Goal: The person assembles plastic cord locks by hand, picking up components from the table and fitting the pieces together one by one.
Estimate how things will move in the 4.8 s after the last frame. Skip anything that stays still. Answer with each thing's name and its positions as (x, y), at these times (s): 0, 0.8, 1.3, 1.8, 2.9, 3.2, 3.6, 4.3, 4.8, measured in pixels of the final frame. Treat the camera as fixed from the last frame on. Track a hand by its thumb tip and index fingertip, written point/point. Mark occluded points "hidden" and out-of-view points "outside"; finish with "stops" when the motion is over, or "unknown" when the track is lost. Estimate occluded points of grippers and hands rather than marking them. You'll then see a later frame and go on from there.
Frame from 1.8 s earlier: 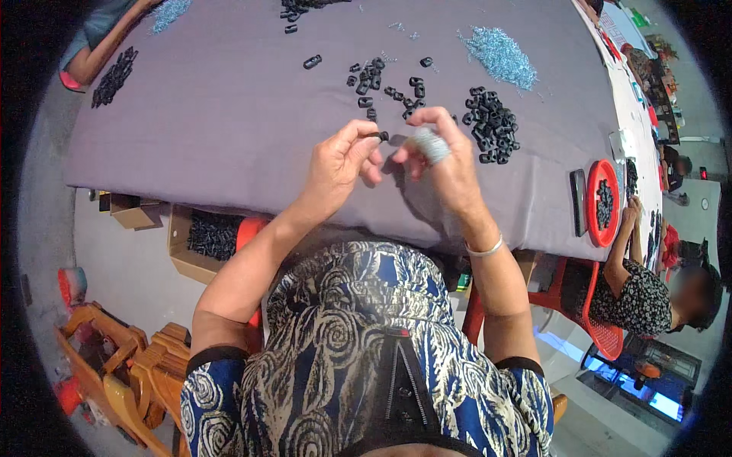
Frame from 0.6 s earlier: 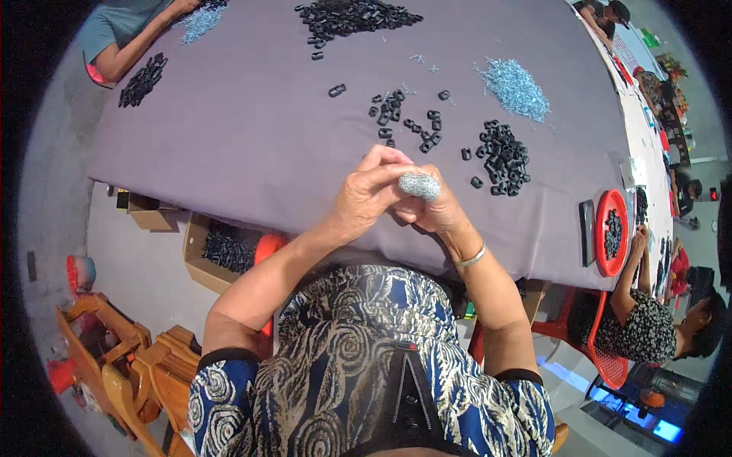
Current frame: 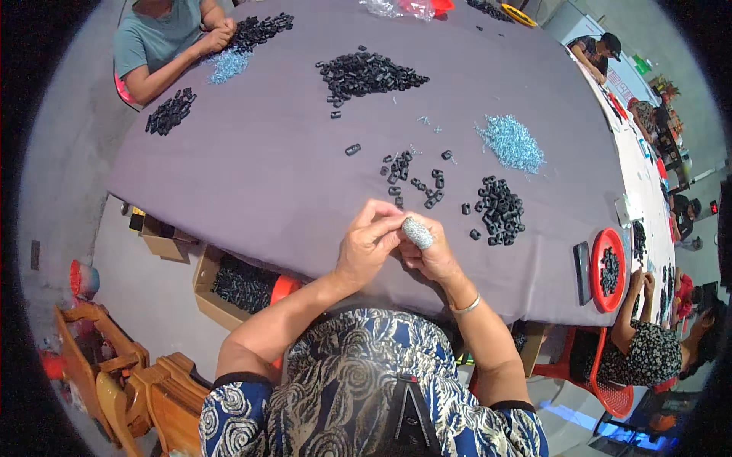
left hand: (402, 232)/(405, 217) (394, 226)/(399, 216) (389, 225)/(397, 215) (395, 229)/(399, 218) (393, 230)/(396, 219) (394, 233)/(397, 222) (394, 232)/(398, 225) (393, 233)/(397, 223) (399, 230)/(406, 223)
right hand: (406, 221)/(406, 239) (406, 220)/(408, 227) (398, 226)/(407, 220) (402, 223)/(408, 228) (401, 225)/(406, 223) (396, 233)/(406, 229) (403, 224)/(407, 227) (401, 229)/(408, 224) (408, 220)/(416, 224)

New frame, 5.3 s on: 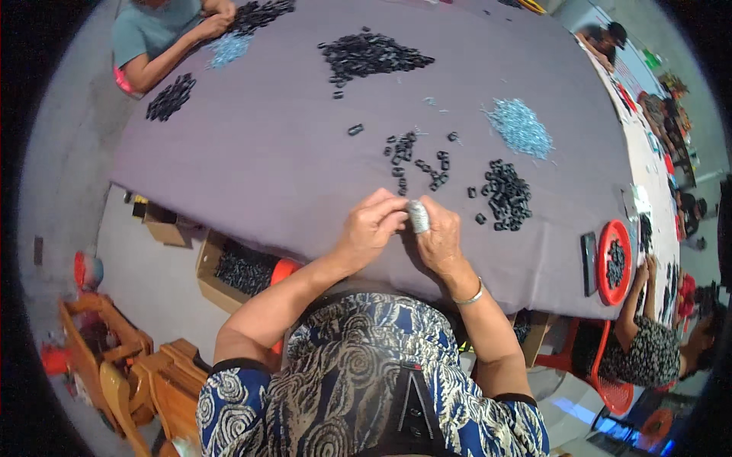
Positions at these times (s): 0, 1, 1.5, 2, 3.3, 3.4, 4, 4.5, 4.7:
black cord lock body: (407, 209) hidden hidden hidden (397, 210) (397, 209) (373, 185) (331, 156) (326, 149)
left hand: (401, 212)/(408, 205) (389, 213)/(396, 211) (385, 217)/(392, 224) (375, 199)/(380, 207) (394, 207)/(399, 210) (393, 206)/(398, 210) (368, 181)/(369, 178) (329, 157)/(328, 149) (320, 155)/(320, 142)
right hand: (408, 212)/(416, 212) (395, 217)/(399, 213) (390, 223)/(396, 221) (384, 222)/(388, 212) (402, 219)/(405, 212) (402, 218)/(404, 212) (403, 212)/(405, 208) (427, 199)/(429, 190) (418, 209)/(412, 195)

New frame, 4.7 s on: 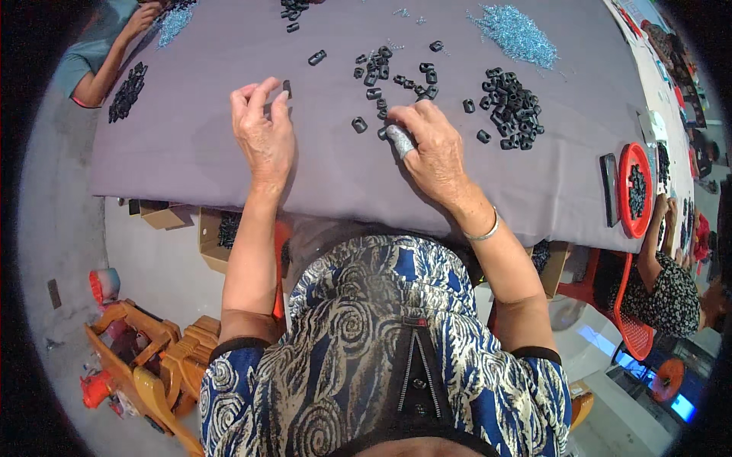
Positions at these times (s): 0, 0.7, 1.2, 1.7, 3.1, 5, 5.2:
black cord lock body: (287, 88) (268, 79) stops
black cord lock body: (383, 134) (393, 125) (393, 126) (386, 129) (355, 114) (354, 110) (365, 115)
left hand: (280, 96)/(277, 81) (281, 103)/(272, 93) (345, 118)/(346, 101) (385, 143)/(385, 121) (351, 118)/(361, 114) (349, 113)/(361, 109) (354, 115)/(369, 111)
right hand: (406, 133)/(396, 118) (404, 137)/(404, 126) (409, 133)/(406, 122) (388, 136)/(394, 124) (447, 101)/(443, 94) (453, 67)/(455, 62) (406, 98)/(408, 96)

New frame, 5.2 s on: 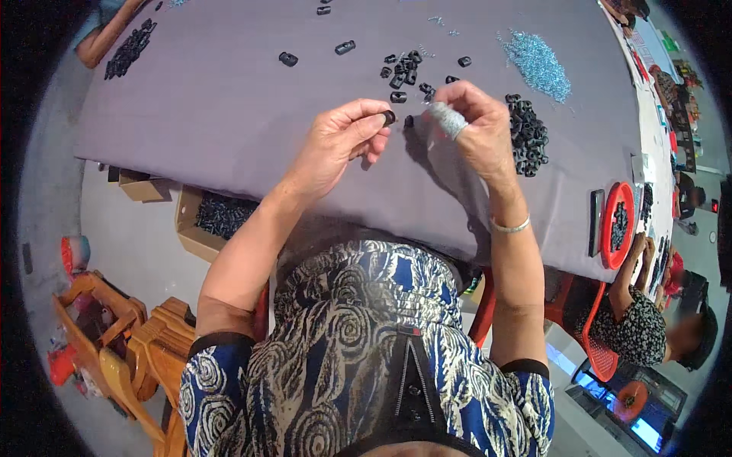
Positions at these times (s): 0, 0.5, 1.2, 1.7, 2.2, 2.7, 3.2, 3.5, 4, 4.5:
small metal spring: (427, 105) (403, 120) hidden hidden hidden hidden hidden hidden hidden hidden
left hand: (377, 115)/(391, 114) (380, 123)/(394, 117) (378, 126)/(391, 120) (373, 116)/(382, 112) (370, 111)/(378, 108) (376, 116)/(385, 113) (380, 120)/(387, 116) (384, 123)/(392, 120) (385, 126)/(396, 123) (385, 131)/(396, 126)
right hand: (432, 109)/(435, 108) (413, 130)/(416, 115) (405, 151)/(399, 120) (447, 119)/(448, 104) (416, 130)/(410, 114) (417, 133)/(412, 122) (412, 113)/(404, 111) (413, 116)/(408, 112) (407, 124)/(406, 122) (406, 128)/(408, 127)

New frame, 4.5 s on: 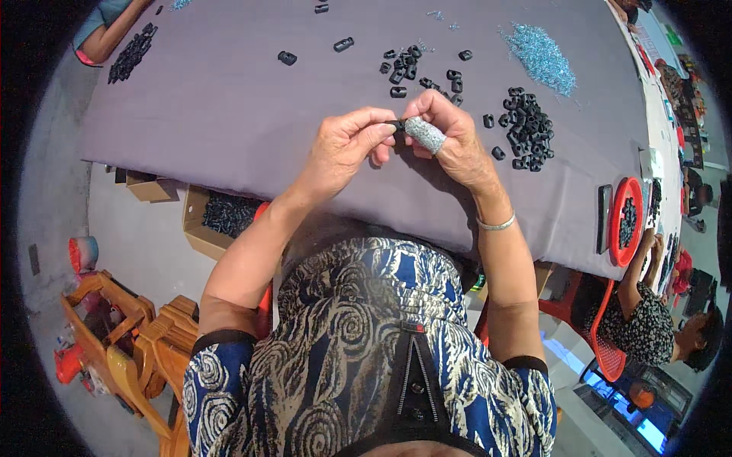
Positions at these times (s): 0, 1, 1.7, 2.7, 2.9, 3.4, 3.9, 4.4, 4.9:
black cord lock body: (393, 126) (389, 121) (387, 112) (390, 116) (391, 118) (401, 126) (403, 131) stops
small black cord lock plunger: (401, 126) hidden hidden (418, 138) (415, 138) (417, 136) (412, 131) (410, 135) hidden
left hand: (385, 126)/(397, 120) (383, 120)/(394, 116) (379, 111)/(391, 110) (383, 118)/(394, 111) (385, 117)/(395, 113) (390, 125)/(402, 119) (394, 130)/(405, 126) (395, 134)/(408, 132) (394, 135)/(407, 136)
right hand: (406, 122)/(409, 121) (402, 125)/(404, 117) (439, 149)/(425, 130) (430, 149)/(427, 136) (429, 153)/(425, 137) (422, 147)/(428, 135) (419, 126)/(418, 126) (413, 136)/(421, 138) (419, 137)/(417, 127)

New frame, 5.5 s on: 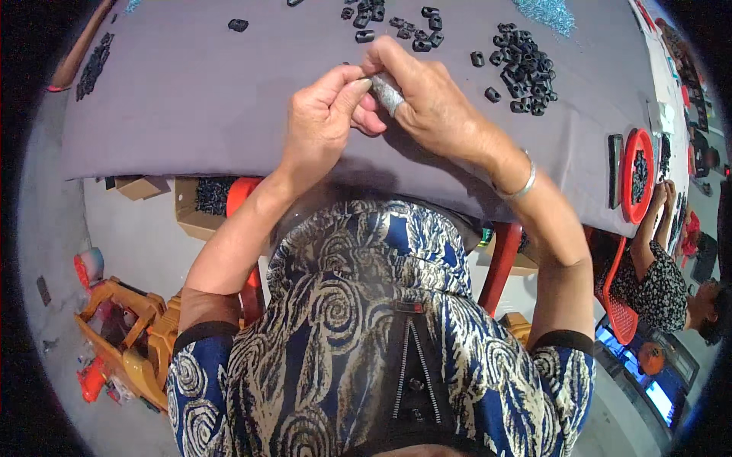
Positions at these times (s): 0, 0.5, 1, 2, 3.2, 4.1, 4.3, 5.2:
black cord lock body: (369, 80) (377, 82) (379, 81) hidden (379, 71) (377, 50) stops
left hand: (361, 79)/(377, 79) (368, 84)/(384, 84) (367, 83)/(381, 83) (363, 82)/(385, 70) (371, 83)/(379, 59) (367, 79)/(372, 63) (319, 47)/(330, 50) (381, 50)/(381, 31)
right hand: (373, 88)/(373, 68) (379, 93)/(387, 68) (385, 89)/(383, 63) (379, 61)/(384, 100) (391, 43)/(383, 85) (376, 59)/(378, 96) (355, 62)/(370, 90) (466, 5)/(465, 37)

